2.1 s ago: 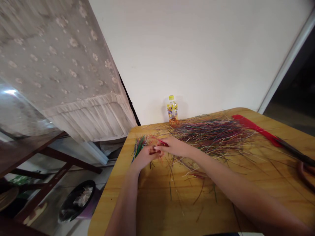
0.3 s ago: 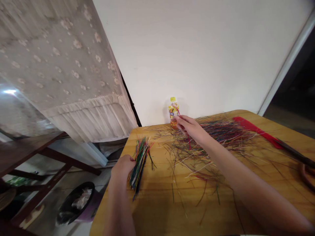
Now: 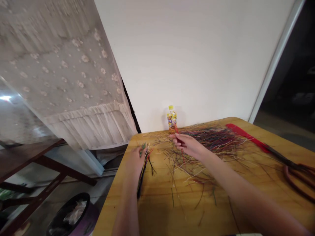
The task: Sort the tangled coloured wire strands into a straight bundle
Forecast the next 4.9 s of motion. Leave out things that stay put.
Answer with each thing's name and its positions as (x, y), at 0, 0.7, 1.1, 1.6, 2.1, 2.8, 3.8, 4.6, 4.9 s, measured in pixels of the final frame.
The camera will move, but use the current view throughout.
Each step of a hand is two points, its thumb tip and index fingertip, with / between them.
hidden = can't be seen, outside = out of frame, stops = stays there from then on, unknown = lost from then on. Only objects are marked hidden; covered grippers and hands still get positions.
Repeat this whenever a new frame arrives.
small bunch of red-orange wire strands: (177, 136) (136, 155) (134, 160) (132, 165) (130, 171) stops
left hand: (146, 148)/(147, 151) (137, 156)/(139, 160) (145, 163)/(135, 161) (139, 162)/(135, 163) (207, 191)/(206, 191) (201, 191)/(200, 192) (199, 190)/(199, 194) stops
right hand: (174, 134)/(171, 137) (185, 145)/(179, 148) (182, 148)/(178, 152) (177, 154)/(176, 158) (175, 161)/(175, 167) (171, 164)/(172, 169) stops

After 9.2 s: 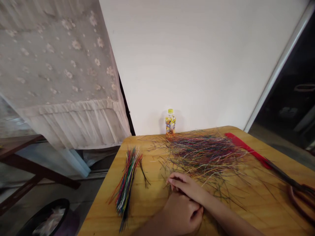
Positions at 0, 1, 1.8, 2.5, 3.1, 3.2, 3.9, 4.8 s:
left hand: (198, 211)/(197, 212) (200, 213)/(199, 214) (199, 208)/(197, 216) (192, 195)/(187, 208) (188, 190)/(182, 200) (188, 190)/(182, 200) (188, 188)/(182, 199) (188, 188)/(183, 200)
right hand: (167, 181)/(168, 185) (170, 181)/(170, 187) (175, 168)/(172, 170) (180, 155)/(176, 154) (182, 149)/(178, 149) (185, 147)/(181, 147) (200, 139)/(201, 140) (200, 130)/(196, 129)

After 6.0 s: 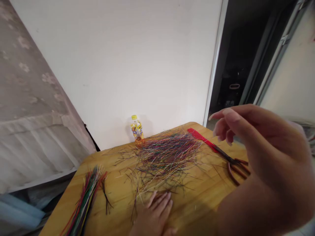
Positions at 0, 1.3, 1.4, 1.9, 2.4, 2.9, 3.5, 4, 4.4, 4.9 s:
small bunch of white wire strands: hidden hidden hidden hidden hidden hidden hidden (165, 125) (172, 117) (135, 166)
left hand: (171, 226)/(175, 202) (152, 194)/(156, 192) (152, 194)/(156, 192) (152, 195)/(157, 192) (151, 195)/(156, 192) (152, 195)/(156, 193) (152, 194)/(157, 193) (152, 195)/(157, 193) (152, 196)/(156, 191) (131, 179)/(140, 173)

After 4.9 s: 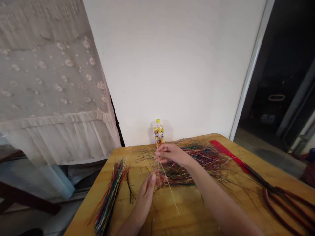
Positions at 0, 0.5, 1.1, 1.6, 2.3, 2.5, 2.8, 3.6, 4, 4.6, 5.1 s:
small bunch of white wire strands: (159, 164) (154, 176) (164, 170) (151, 178) (157, 176) (154, 175) (162, 177) (153, 177) (152, 176) stops
left hand: (155, 174)/(162, 172) (155, 173)/(163, 176) (164, 182)/(168, 192) (154, 174)/(159, 181) (160, 178)/(165, 184) (160, 177)/(165, 181) (166, 184)/(170, 189) (157, 176)/(163, 177) (155, 174)/(160, 174) (153, 174)/(157, 177) (156, 176)/(162, 183)
right hand: (156, 155)/(157, 154) (151, 156)/(154, 156) (177, 130)/(177, 131) (158, 158)/(160, 164) (153, 156)/(152, 164) (150, 168)/(155, 176) (165, 141)/(165, 149) (183, 152)/(181, 153) (166, 143)/(169, 146) (149, 171)/(153, 171) (149, 170)/(154, 177)

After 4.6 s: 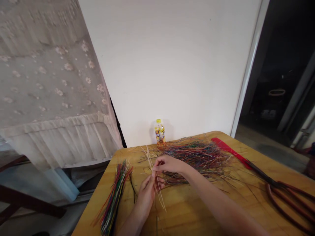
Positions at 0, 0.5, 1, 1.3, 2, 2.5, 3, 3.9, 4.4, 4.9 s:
small bunch of white wire strands: (155, 176) (156, 174) (162, 180) (162, 182) (162, 180) (162, 180) (162, 182) (160, 180) stops
left hand: (156, 173)/(161, 176) (159, 175)/(165, 182) (164, 180)/(172, 186) (165, 181)/(173, 188) (165, 181)/(172, 187) (164, 181)/(171, 187) (165, 180)/(172, 187) (164, 178)/(170, 184) stops
right hand: (153, 171)/(156, 170) (152, 170)/(157, 176) (159, 153)/(161, 157) (182, 135)/(181, 137) (184, 151)/(184, 152) (185, 147)/(184, 148) (183, 147)/(182, 149) (192, 125)/(191, 125) (181, 146)/(178, 147) (189, 151)/(187, 154)

